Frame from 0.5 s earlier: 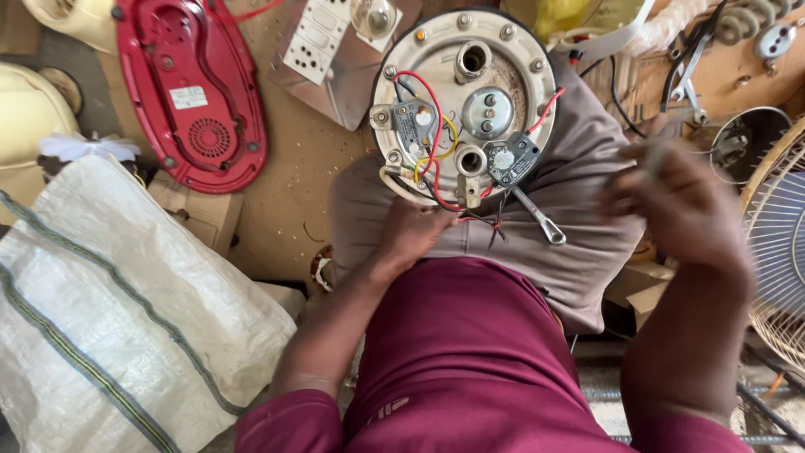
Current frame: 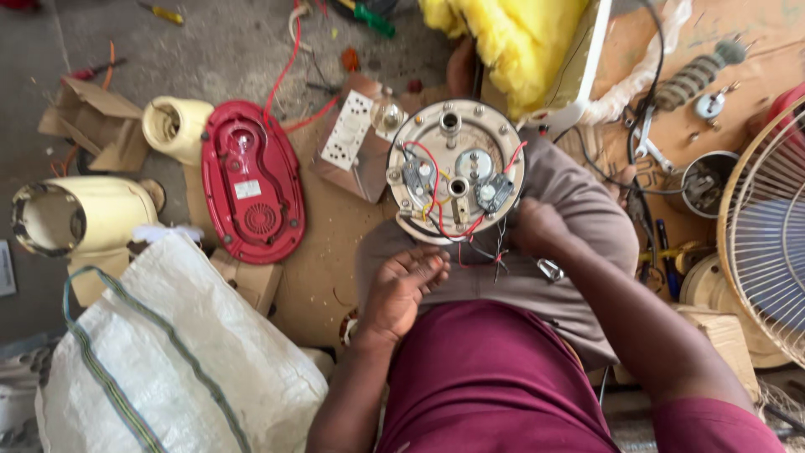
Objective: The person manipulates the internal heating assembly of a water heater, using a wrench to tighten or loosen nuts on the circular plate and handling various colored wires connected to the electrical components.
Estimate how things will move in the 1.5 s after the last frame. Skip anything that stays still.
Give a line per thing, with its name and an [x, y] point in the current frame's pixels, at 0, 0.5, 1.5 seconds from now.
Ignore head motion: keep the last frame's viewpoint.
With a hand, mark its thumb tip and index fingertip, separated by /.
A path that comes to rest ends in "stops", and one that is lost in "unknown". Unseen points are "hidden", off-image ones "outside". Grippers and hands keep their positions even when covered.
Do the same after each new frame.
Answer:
long silver combination wrench: [541, 259] [575, 272] [517, 270]
small silver open-end wrench: [584, 221] [582, 237] [553, 251]
left hand: [432, 263]/[437, 252] [496, 262]/[499, 247] [465, 206]/[477, 199]
right hand: [510, 240]/[520, 232] [567, 276]/[590, 274] [523, 275]/[552, 276]

